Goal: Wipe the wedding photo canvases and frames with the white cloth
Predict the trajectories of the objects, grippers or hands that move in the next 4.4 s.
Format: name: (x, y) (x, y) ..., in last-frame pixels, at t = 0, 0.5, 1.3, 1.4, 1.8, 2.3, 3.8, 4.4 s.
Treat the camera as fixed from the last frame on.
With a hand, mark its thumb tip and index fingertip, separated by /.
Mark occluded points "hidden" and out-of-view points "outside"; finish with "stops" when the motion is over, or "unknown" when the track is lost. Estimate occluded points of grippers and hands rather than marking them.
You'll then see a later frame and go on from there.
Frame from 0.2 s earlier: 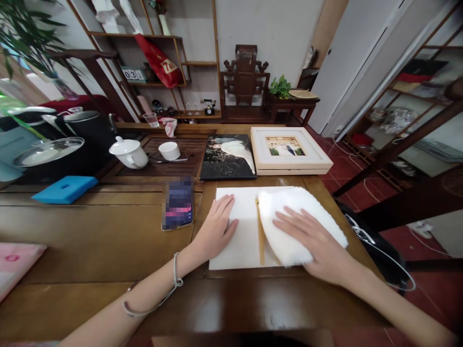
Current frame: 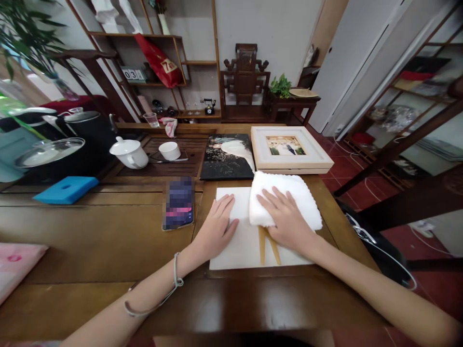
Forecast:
white cloth: (285, 200) (274, 213) (297, 206) (305, 226) (296, 209) (266, 241) (273, 200) (286, 199)
left hand: (237, 219)/(238, 199) (235, 219)/(238, 200) (234, 216)/(239, 199) (234, 216)/(239, 199) (234, 217)/(239, 199) (233, 219)/(240, 200) (237, 218)/(242, 212) (237, 219)/(241, 213)
right hand: (273, 221)/(259, 196) (284, 247)/(253, 225) (298, 236)/(275, 208) (306, 258)/(278, 225) (296, 235)/(275, 208) (277, 278)/(245, 248) (266, 215)/(249, 203) (284, 211)/(265, 198)

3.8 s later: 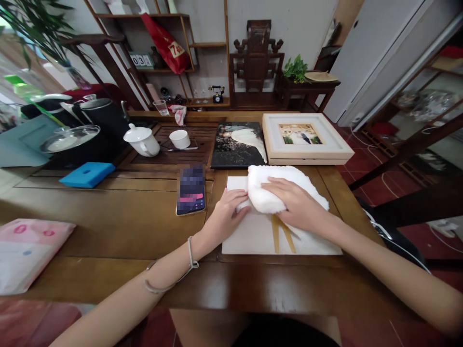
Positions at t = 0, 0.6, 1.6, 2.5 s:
white cloth: (285, 190) (298, 189) (286, 247) (300, 191)
left hand: (247, 206)/(252, 201) (247, 207)/(251, 201) (237, 207)/(251, 203) (242, 205)/(251, 203)
right hand: (277, 205)/(260, 192) (296, 201)/(276, 187) (276, 275)/(251, 239) (307, 209)/(285, 189)

